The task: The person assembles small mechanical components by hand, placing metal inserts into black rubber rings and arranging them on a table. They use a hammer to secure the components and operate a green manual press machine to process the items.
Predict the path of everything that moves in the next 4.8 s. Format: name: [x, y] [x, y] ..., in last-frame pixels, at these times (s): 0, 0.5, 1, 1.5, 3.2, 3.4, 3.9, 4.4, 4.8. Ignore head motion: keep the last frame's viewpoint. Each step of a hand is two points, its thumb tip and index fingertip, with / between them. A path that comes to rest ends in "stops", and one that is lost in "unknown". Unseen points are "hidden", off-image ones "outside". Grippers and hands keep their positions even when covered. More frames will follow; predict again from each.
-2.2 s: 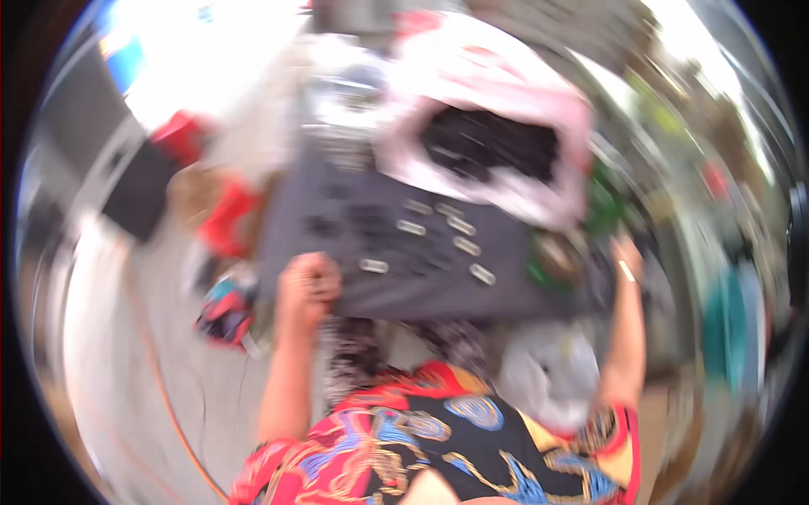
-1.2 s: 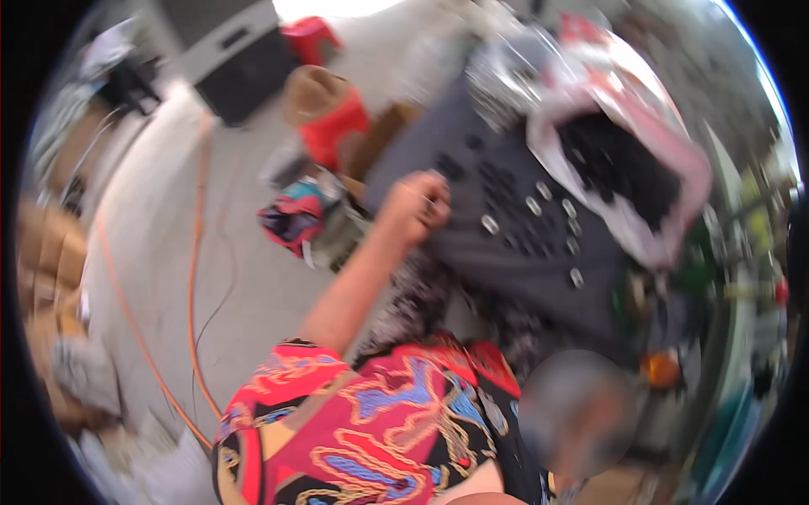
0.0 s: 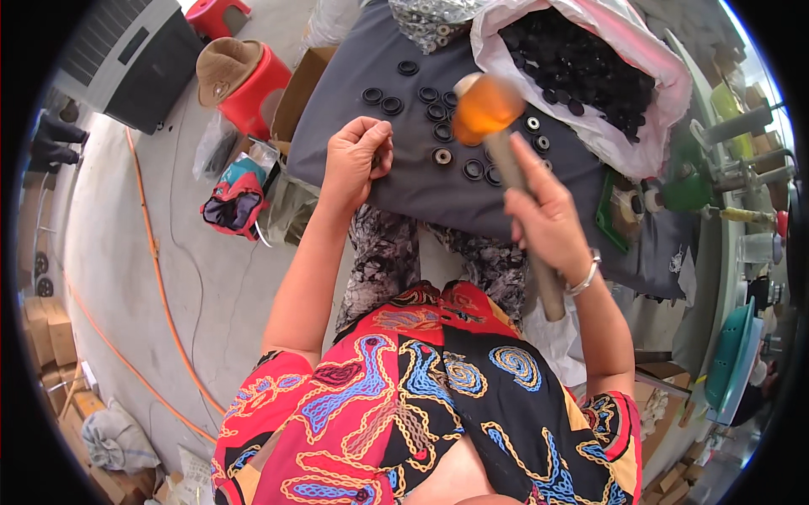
orange-headed mallet: [512, 177] [533, 168] [548, 140] [576, 155] [581, 218] [601, 242] [592, 234] [613, 245] [631, 255]
handful of metal inserts: [377, 157] [378, 158] [375, 157] hidden [450, 241] [447, 249] [455, 239] [462, 231] [467, 239]
right hand: [512, 197]/[514, 139] [532, 171]/[535, 129] [541, 139]/[546, 101] [565, 154]/[570, 119] [578, 219]/[587, 182] [591, 248]/[603, 208] [593, 260]/[594, 232] [627, 267]/[646, 258] [637, 243]/[657, 227]

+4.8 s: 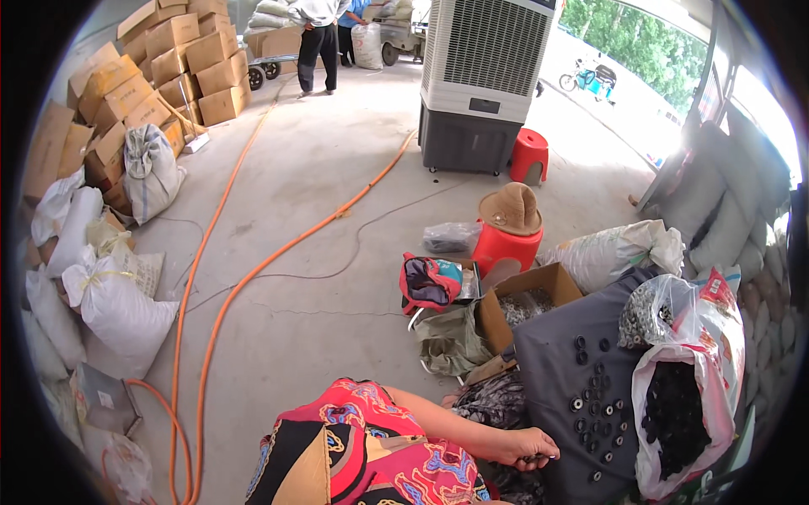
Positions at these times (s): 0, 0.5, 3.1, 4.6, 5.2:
handful of metal inserts: [533, 458] [511, 476] hidden hidden hidden
left hand: [558, 454]/[555, 460] [535, 479]/[532, 484] [571, 338]/[570, 344] [558, 370]/[566, 365] [573, 359]/[570, 357]
right hand: outside [534, 481]/[546, 471] [563, 367]/[571, 359] [574, 415]/[592, 398] [651, 296]/[662, 251]

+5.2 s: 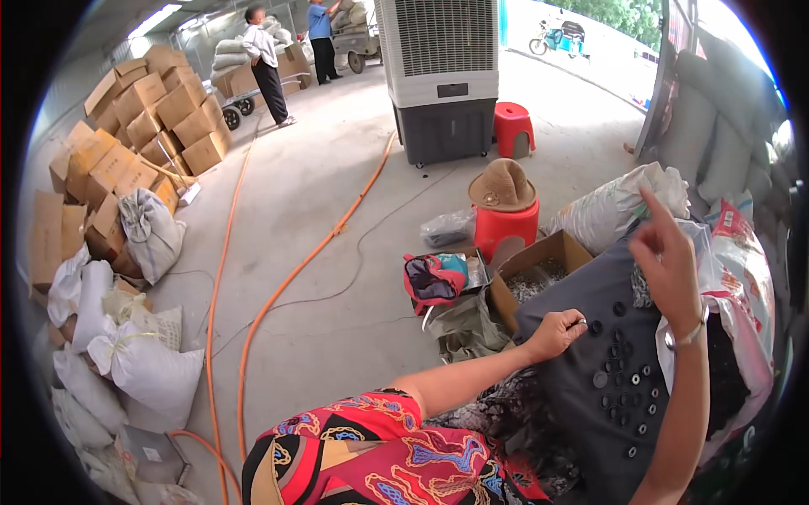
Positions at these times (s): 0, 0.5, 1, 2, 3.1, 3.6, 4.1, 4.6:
handful of metal inserts: hidden [579, 329] [586, 339] [589, 340] [582, 333] [587, 344] [565, 418] [568, 352]
black round cap: [619, 308] [619, 308] [620, 308] [618, 309] [648, 373] [649, 368] stops
left hand: [584, 325]/[581, 324] [583, 333]/[581, 327] [589, 345]/[587, 336] [592, 345]/[591, 336] [586, 336]/[585, 332] [591, 345]/[590, 351] [592, 408]/[586, 417] [587, 331]/[586, 343]
right hand: [643, 243]/[644, 190] [638, 322]/[643, 302] [623, 313]/[625, 304] [620, 318]/[620, 306] [646, 379]/[651, 367] [621, 372]/[633, 364] [584, 418]/[590, 415] [604, 337]/[607, 328]

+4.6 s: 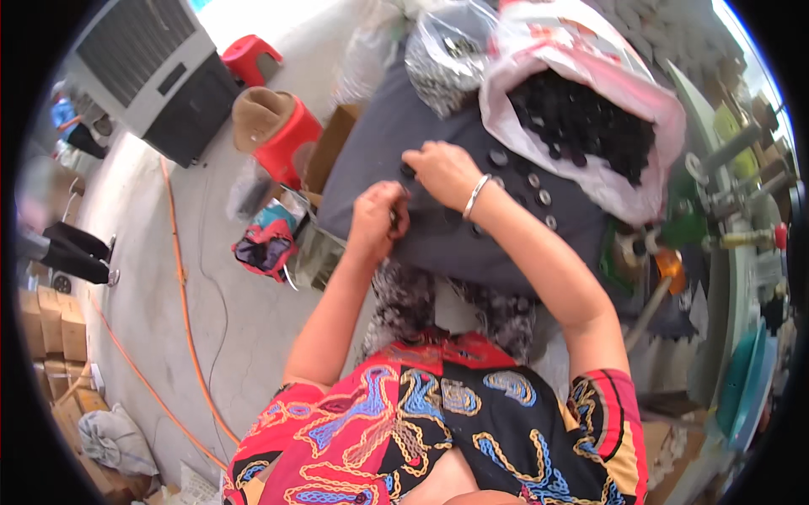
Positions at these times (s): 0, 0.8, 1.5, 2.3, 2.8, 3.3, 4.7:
handful of metal inserts: [394, 217] [409, 202] [382, 216] [421, 225] [405, 203] [387, 206] [387, 208]
black round cap: [408, 169] [463, 172] [504, 176] hidden hidden hidden [499, 190]
black round cap: [454, 196] [454, 196] [454, 196] [454, 196] [454, 196] [454, 196] [571, 188]
left hand: [396, 184]/[405, 194] [408, 177]/[416, 186] [381, 184]/[395, 194] [422, 197]/[431, 212] [400, 176]/[413, 190] [390, 177]/[396, 189] [391, 177]/[396, 186]
right hand: [424, 172]/[420, 161] [427, 169]/[419, 158] [508, 186]/[501, 165] [471, 206]/[474, 185] [471, 223]/[461, 200] [490, 199]/[486, 182] [573, 196]/[575, 187]

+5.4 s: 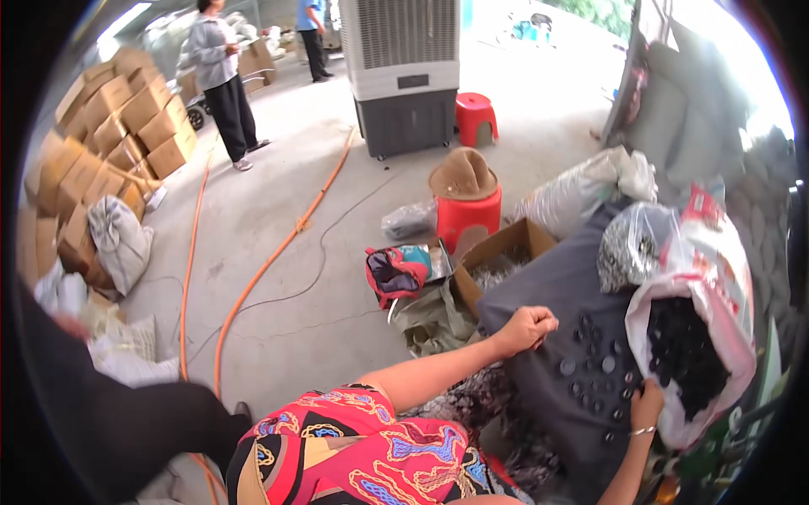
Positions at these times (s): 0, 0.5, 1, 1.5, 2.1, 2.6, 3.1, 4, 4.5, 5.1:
handful of metal inserts: hidden hidden hidden hidden hidden [498, 280] [547, 327] [540, 372] [534, 403] hidden
left hand: [556, 323]/[554, 331] [556, 318]/[552, 328] [556, 320]/[554, 330] [416, 185]/[417, 197] [188, 97]/[193, 99] [511, 247]/[511, 263] [555, 327]/[550, 333] [561, 332]/[554, 339] [562, 379]/[556, 394] [532, 310]/[528, 320]
right hand: [639, 394]/[644, 385] [641, 380]/[639, 368] [639, 384]/[641, 372] [640, 384]/[643, 371] [638, 383]/[644, 372] [638, 393]/[646, 385] [623, 391]/[633, 379] [623, 384]/[635, 373] [553, 398]/[564, 374] [602, 339]/[610, 326]

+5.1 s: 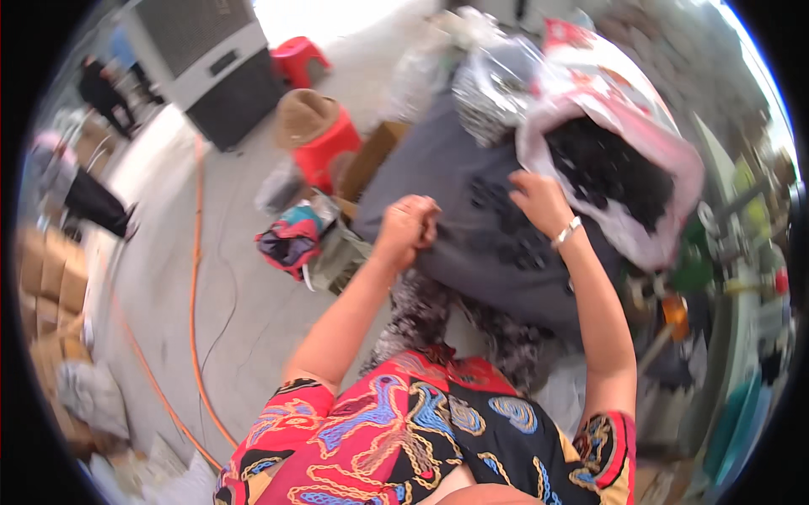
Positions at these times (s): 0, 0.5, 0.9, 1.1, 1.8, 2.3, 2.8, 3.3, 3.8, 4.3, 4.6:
black round cap: hidden hidden [474, 170] [476, 175] [583, 226] hidden hidden hidden [577, 232] stops
black round cap: [507, 190] [507, 190] [507, 190] [507, 190] [507, 190] [507, 190] [507, 190] [507, 190] [494, 181] [599, 266] [577, 257]
left hand: [433, 202]/[435, 212] [451, 196]/[454, 209] [452, 195]/[454, 208] [454, 201]/[455, 212] [437, 200]/[441, 212] [450, 208]/[452, 218] [430, 187]/[434, 198] [433, 196]/[439, 207] stops
right hand: [514, 194]/[515, 179] [487, 182]/[495, 174] [473, 176]/[473, 162] [482, 181]/[481, 170] [576, 236]/[583, 217] [575, 245]/[586, 238] [569, 220]/[581, 211] [518, 211]/[515, 196] [509, 201]/[507, 188] [596, 272]/[605, 261] [576, 266]/[582, 250]

